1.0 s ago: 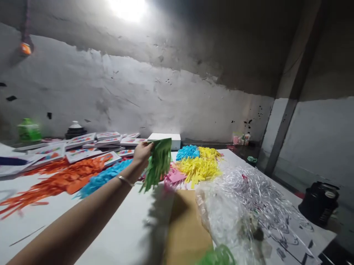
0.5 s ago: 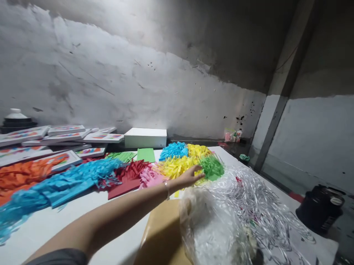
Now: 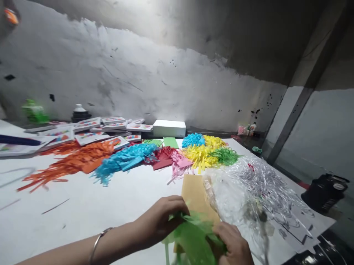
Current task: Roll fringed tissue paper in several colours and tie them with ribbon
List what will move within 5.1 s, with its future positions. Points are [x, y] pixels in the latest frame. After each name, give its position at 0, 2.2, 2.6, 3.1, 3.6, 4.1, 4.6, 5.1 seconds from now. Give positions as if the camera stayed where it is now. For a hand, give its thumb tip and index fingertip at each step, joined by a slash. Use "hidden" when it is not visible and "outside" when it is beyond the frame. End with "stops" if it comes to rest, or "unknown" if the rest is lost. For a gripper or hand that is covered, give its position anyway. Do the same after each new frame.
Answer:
green fringed tissue sheet: [194, 237] outside outside outside [209, 244] outside outside outside
left hand: [185, 216]/[188, 223] outside [110, 262]/[129, 252] [117, 260]/outside outside outside/[61, 256] outside outside
right hand: [213, 236]/[206, 237] outside outside outside [258, 243]/[240, 222] outside outside [160, 261]/outside

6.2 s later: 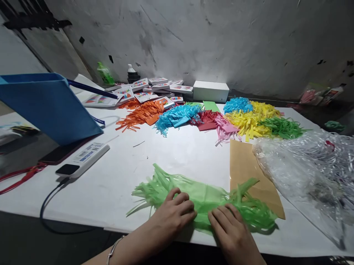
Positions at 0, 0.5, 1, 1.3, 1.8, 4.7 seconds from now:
green fringed tissue sheet: [203, 213] [204, 208] [199, 213] [202, 213] [199, 210] outside
left hand: [194, 216]/[197, 216] [189, 199]/[186, 204] [193, 203]/[194, 211] [192, 208]/[189, 214] [188, 201]/[189, 204] outside
right hand: [217, 223]/[207, 215] [216, 202]/[215, 205] [205, 212]/[200, 213] [220, 219]/[212, 218] [208, 213]/[205, 219] unknown

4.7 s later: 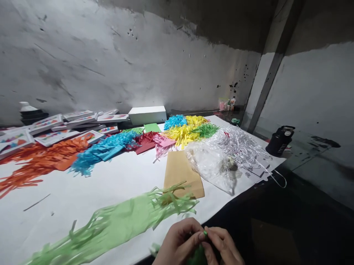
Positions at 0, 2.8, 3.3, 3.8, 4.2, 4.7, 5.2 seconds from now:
green fringed tissue sheet: [200, 247] hidden hidden [162, 254] outside outside outside
left hand: [206, 230]/[202, 243] [214, 158]/[214, 156] [206, 156]/[205, 158] [150, 234]/[151, 232] outside/[126, 263] outside outside

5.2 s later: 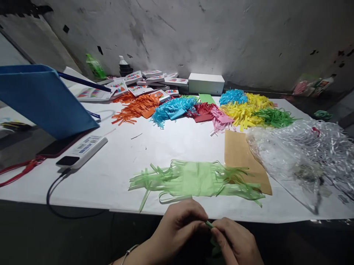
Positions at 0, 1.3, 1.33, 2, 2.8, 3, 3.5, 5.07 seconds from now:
green fringed tissue sheet: [212, 234] [116, 179] stops
green fringed tissue sheet: [196, 179] [203, 200] [202, 200] [205, 197] [205, 212] [205, 210] [204, 214] [201, 218]
left hand: [204, 224]/[208, 225] [185, 206]/[186, 212] [180, 204]/[180, 211] [190, 193]/[194, 198] [195, 211]/[199, 215] [194, 203]/[193, 211] [197, 210]/[199, 212] [191, 213]/[195, 217]
right hand: [214, 232]/[210, 237] [221, 225]/[210, 216] [221, 225]/[211, 217] [218, 202]/[213, 201] [218, 222]/[211, 219] [220, 214]/[215, 215] [217, 217]/[211, 211] [221, 225]/[210, 219]

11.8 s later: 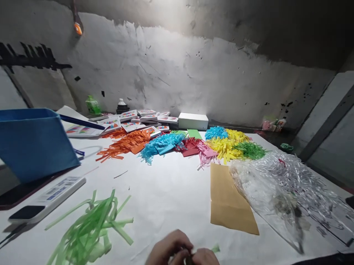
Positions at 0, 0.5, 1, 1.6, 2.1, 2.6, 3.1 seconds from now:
stack of yellow fringed tissue: [225, 148] [225, 148] [225, 148] [229, 149] [216, 166] [191, 198] [187, 204]

